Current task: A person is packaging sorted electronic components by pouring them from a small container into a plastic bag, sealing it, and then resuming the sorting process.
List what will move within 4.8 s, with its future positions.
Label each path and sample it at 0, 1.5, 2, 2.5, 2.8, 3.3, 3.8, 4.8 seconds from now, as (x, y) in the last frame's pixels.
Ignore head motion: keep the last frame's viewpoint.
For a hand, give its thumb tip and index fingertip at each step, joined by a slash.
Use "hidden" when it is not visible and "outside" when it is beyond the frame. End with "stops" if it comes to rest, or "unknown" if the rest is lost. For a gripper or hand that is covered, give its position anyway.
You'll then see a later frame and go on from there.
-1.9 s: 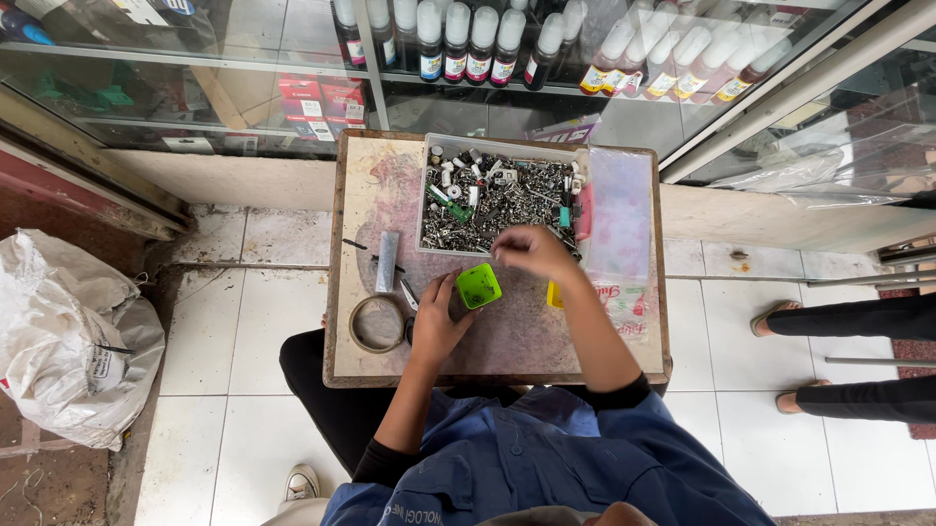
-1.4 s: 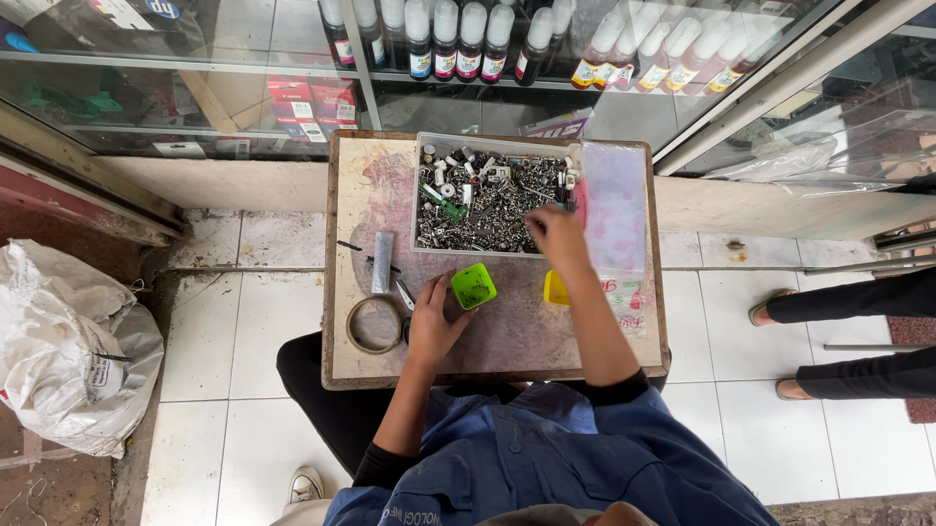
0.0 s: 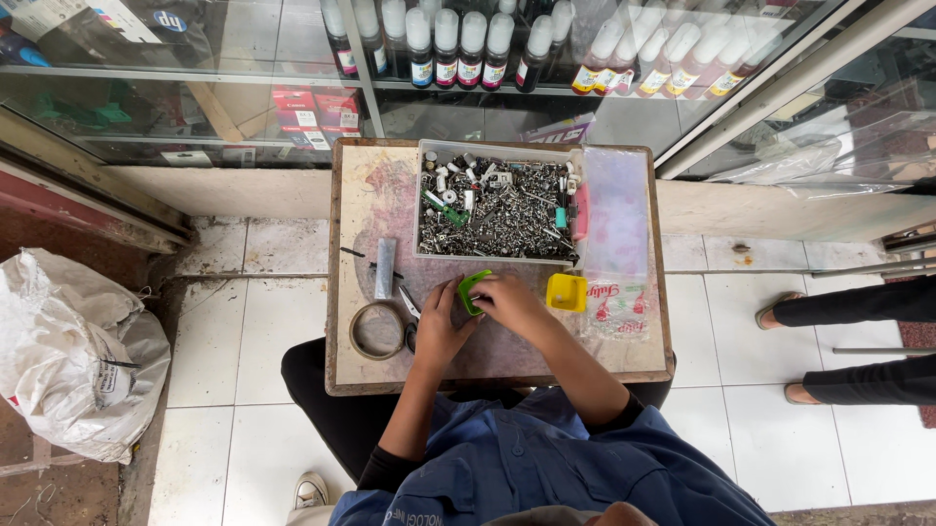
right hand: (473, 305)/(469, 297) (527, 236)/(525, 233) (531, 220)/(527, 215) (516, 246)/(512, 240) (529, 239)/(528, 233) (532, 234)/(531, 227) (540, 229)/(535, 224) (484, 301)/(474, 292)

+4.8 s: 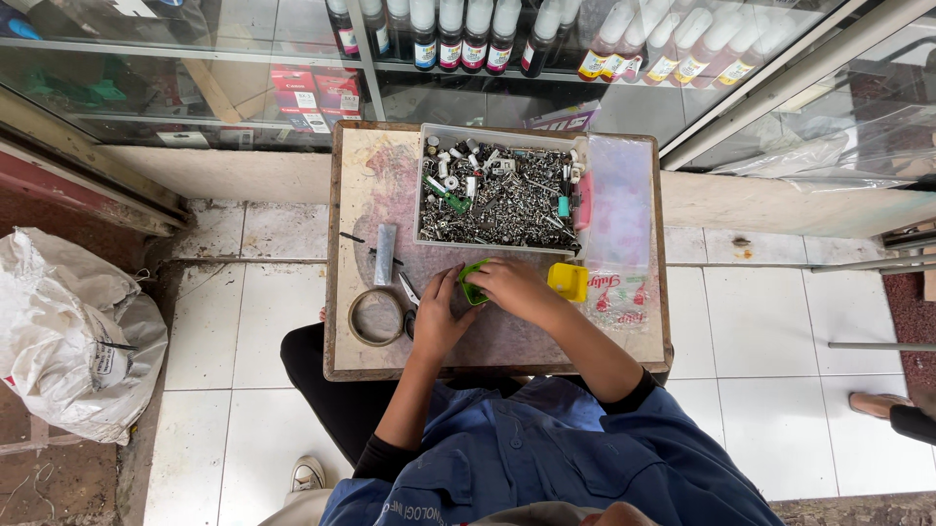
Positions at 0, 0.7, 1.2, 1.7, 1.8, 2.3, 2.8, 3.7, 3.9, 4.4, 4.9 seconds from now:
right hand: (484, 289)/(474, 280) (507, 222)/(506, 219) (511, 241)/(514, 236) (524, 226)/(523, 216) (529, 225)/(528, 214) (489, 291)/(482, 282) (527, 214)/(525, 210) (512, 221)/(512, 212) (506, 230)/(508, 223) (519, 212)/(516, 207) (526, 215)/(519, 211)

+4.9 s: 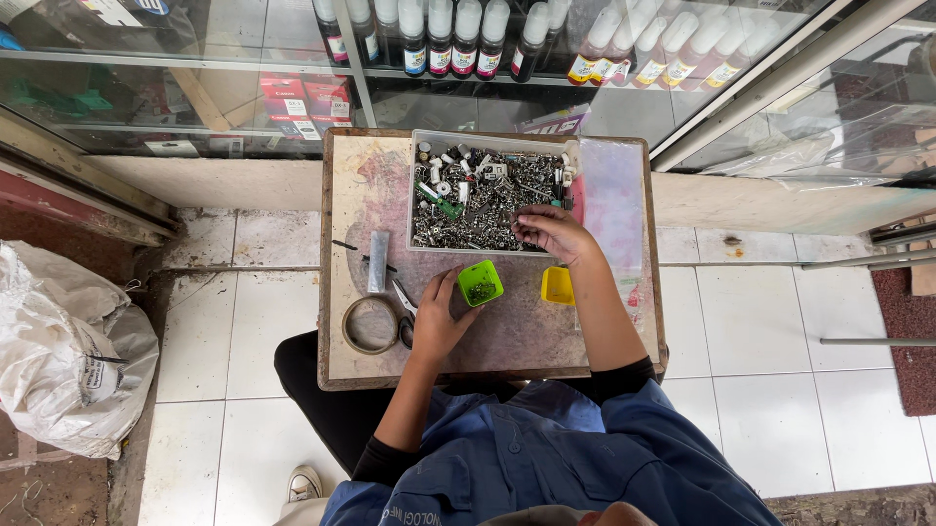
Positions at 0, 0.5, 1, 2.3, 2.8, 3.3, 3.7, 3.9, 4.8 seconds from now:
right hand: (520, 218)/(513, 215) (526, 214)/(520, 204) (505, 238)/(504, 231) (498, 262)/(491, 249) (504, 228)/(501, 224) (497, 235)/(497, 231) (509, 219)/(506, 213) (505, 236)/(501, 226) (489, 227)/(487, 218)

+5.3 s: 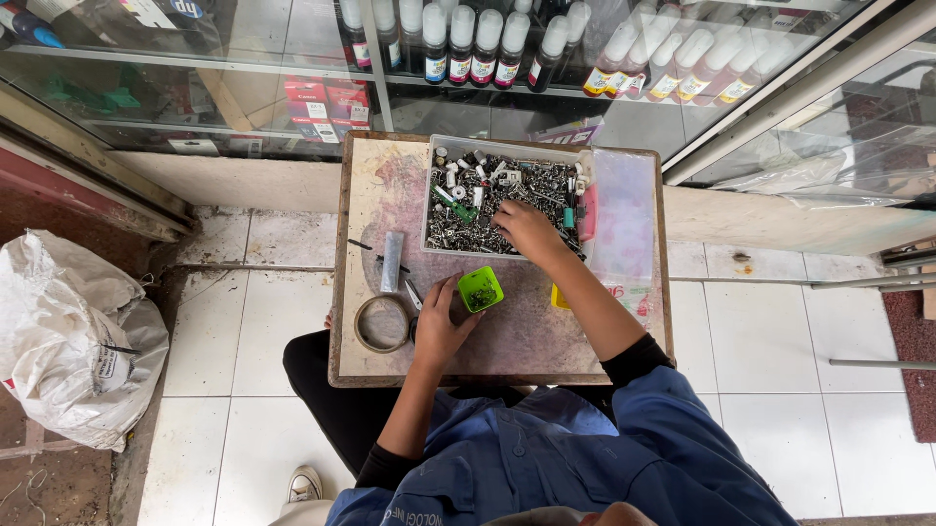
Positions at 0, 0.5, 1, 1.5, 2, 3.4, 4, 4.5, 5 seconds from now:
right hand: (501, 229)/(497, 222) (500, 235)/(502, 231) (507, 229)/(505, 224) (499, 238)/(502, 233) (498, 244)/(503, 240) (490, 236)/(490, 234) (492, 232)/(494, 231) (493, 265)/(493, 267) (488, 248)/(487, 237)

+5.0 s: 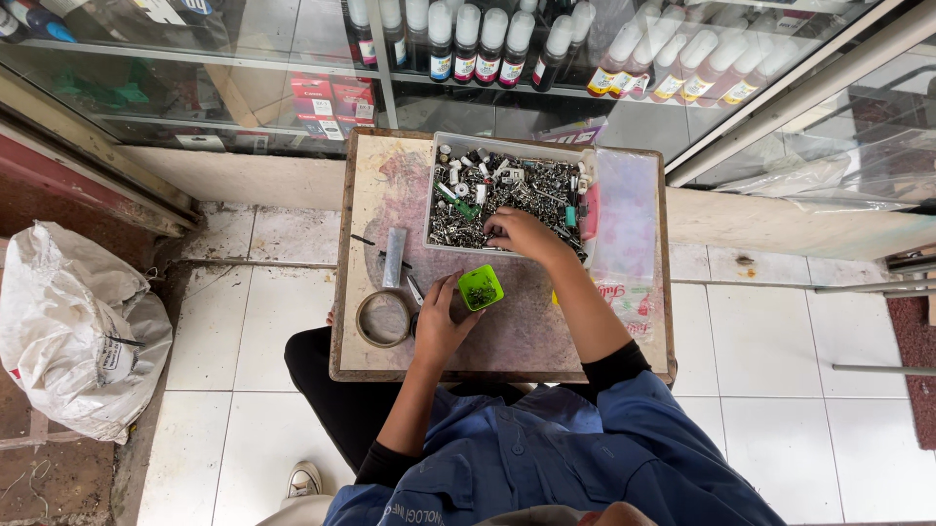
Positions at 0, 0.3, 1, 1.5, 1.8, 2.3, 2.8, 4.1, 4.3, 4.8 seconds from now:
right hand: (491, 245)/(490, 234) (496, 248)/(497, 241) (503, 253)/(498, 241) (521, 229)/(523, 225) (527, 245)/(526, 238) (531, 240)/(516, 244) (521, 233)/(521, 226) (496, 291)/(492, 285) (500, 274)/(498, 270) (521, 238)/(521, 233)

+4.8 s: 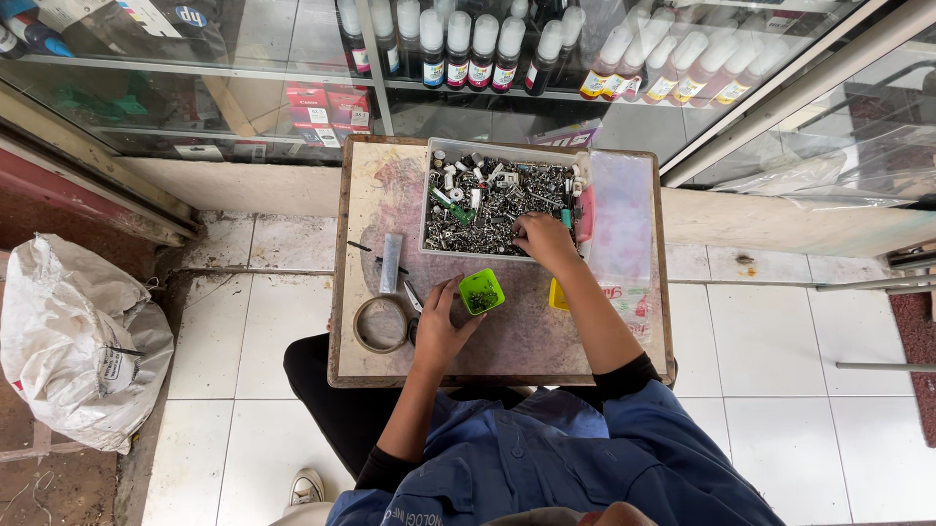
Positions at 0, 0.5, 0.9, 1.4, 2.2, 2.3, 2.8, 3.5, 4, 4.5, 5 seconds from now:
right hand: (517, 241)/(518, 235) (517, 228)/(517, 223) (520, 244)/(513, 239) (526, 219)/(523, 215) (512, 243)/(512, 238) (511, 242)/(511, 239) (533, 218)/(527, 212) (483, 302)/(468, 299) (512, 237)/(501, 237) (506, 247)/(508, 244) (523, 233)/(519, 222)

